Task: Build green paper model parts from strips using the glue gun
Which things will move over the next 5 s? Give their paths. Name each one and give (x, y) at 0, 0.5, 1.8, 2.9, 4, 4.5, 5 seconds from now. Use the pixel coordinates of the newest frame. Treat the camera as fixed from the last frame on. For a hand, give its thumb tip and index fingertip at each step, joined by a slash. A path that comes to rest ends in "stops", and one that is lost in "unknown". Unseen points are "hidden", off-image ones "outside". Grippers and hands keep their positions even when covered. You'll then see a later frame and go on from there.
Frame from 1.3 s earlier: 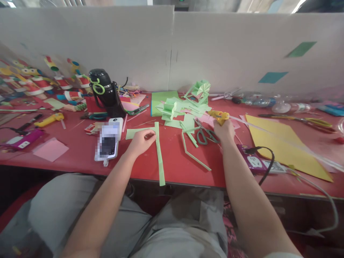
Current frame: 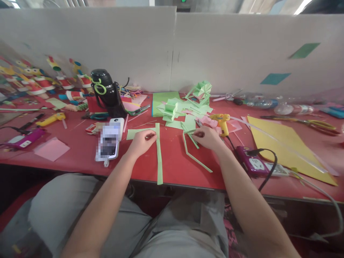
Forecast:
wide green paper strip: (189, 155) (189, 155) (189, 155) (189, 155) (189, 155) (187, 150) (191, 140)
thin green paper stick: (194, 140) (196, 127) (168, 140) (169, 140) (169, 140) (170, 138) (168, 132)
right hand: (194, 135)/(194, 136) (202, 128)/(203, 128) (179, 138)/(173, 140) (180, 139)/(174, 141) (180, 138)/(175, 139) (184, 140)/(190, 143) (189, 132)/(191, 134)

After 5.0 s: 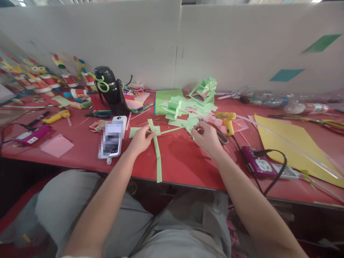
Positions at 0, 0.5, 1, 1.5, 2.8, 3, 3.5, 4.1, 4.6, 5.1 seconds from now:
yellow hot glue gun: (227, 119) (227, 119) (227, 119) (227, 119) (227, 119) (227, 119) (231, 119) (231, 124) (236, 109) (208, 124)
wide green paper strip: (157, 151) (157, 151) (156, 151) (154, 151) (153, 154) (153, 152) (151, 157) stops
wide green paper strip: (195, 139) (198, 138) (196, 135) (191, 147) (187, 147) stops
left hand: (155, 133)/(155, 132) (155, 133)/(155, 132) (154, 133)/(153, 132) (154, 134)/(153, 133) (168, 137)/(173, 138) (172, 137)/(174, 136) stops
right hand: (192, 131)/(195, 133) (195, 130)/(199, 131) (190, 130)/(194, 129) (183, 140)/(185, 134) (193, 131)/(192, 133) (206, 128)/(206, 129) (224, 126)/(233, 123) (227, 131)/(240, 126) (226, 118)/(230, 117) (202, 132)/(206, 130)

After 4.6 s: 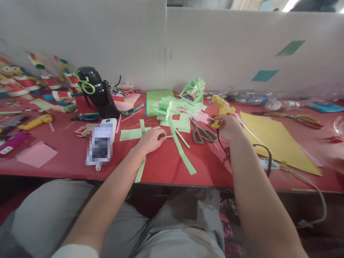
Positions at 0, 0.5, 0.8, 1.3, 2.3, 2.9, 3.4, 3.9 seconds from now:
yellow hot glue gun: (223, 108) (198, 123) (193, 128) (191, 128) (193, 128) (212, 117) (211, 115) (207, 117)
right hand: (214, 117)/(218, 116) (193, 131)/(197, 129) (191, 135)/(196, 131) (192, 135)/(195, 128) (195, 134)/(197, 129) (205, 123)/(209, 121) (209, 121)/(211, 118) (203, 123)/(206, 121)

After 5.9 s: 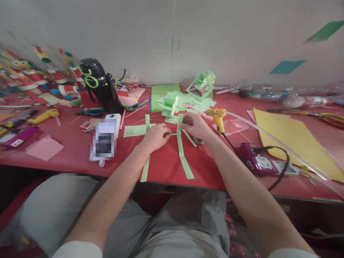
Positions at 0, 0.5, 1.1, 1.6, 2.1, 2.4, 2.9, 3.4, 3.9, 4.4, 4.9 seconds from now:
yellow hot glue gun: (218, 115) (218, 115) (218, 115) (218, 115) (218, 115) (218, 115) (218, 115) (218, 115) (218, 115) (224, 106) (176, 133)
wide green paper strip: (148, 158) (148, 158) (148, 158) (147, 148) (148, 149) (148, 149) (148, 149) (149, 147) (149, 144) stops
thin green paper stick: (170, 134) (170, 134) (169, 134) (163, 134) (164, 135) (163, 135) (163, 135) stops
left hand: (169, 134)/(172, 135) (168, 135)/(171, 137) (166, 130)/(171, 130) (146, 134)/(147, 127) (148, 135)/(150, 134) (151, 135)/(150, 134) (151, 134)/(150, 134) (151, 132)/(151, 132) (150, 129)/(147, 123) (139, 151)/(145, 148) (145, 161)/(152, 159)
right hand: (178, 125)/(181, 123) (178, 126)/(180, 123) (180, 133)/(182, 133) (180, 133)/(182, 134) (179, 134)/(182, 135) (179, 134)/(181, 135) (179, 133)/(182, 135) (199, 132)/(205, 138) (214, 126)/(222, 126) (216, 115)/(218, 115) (175, 140)/(180, 143)

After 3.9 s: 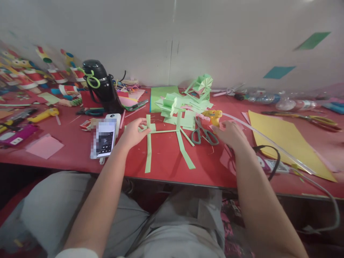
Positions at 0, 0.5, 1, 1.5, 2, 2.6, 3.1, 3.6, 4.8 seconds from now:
yellow hot glue gun: (214, 116) (220, 107) (174, 132) (164, 139) (163, 140) (166, 140) (184, 134) (203, 138) hidden
left hand: (150, 129)/(147, 123) (139, 150)/(145, 147) (145, 159)/(152, 158) stops
right hand: (211, 127)/(219, 127) (212, 116)/(215, 116) (174, 139)/(179, 142) (163, 147)/(170, 151) (162, 149)/(166, 151) (165, 149)/(164, 148) (182, 143)/(184, 141) (201, 146)/(204, 149) unknown

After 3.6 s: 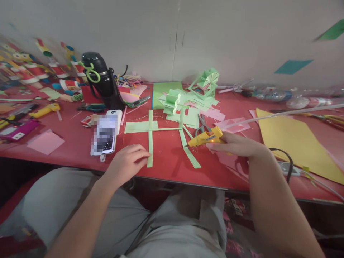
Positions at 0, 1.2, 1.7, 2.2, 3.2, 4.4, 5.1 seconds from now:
yellow hot glue gun: (207, 137) hidden (230, 116) (221, 111) (220, 114) stops
thin green paper stick: (188, 133) (188, 133) (188, 133) (188, 133) (188, 133) (193, 131) (196, 119)

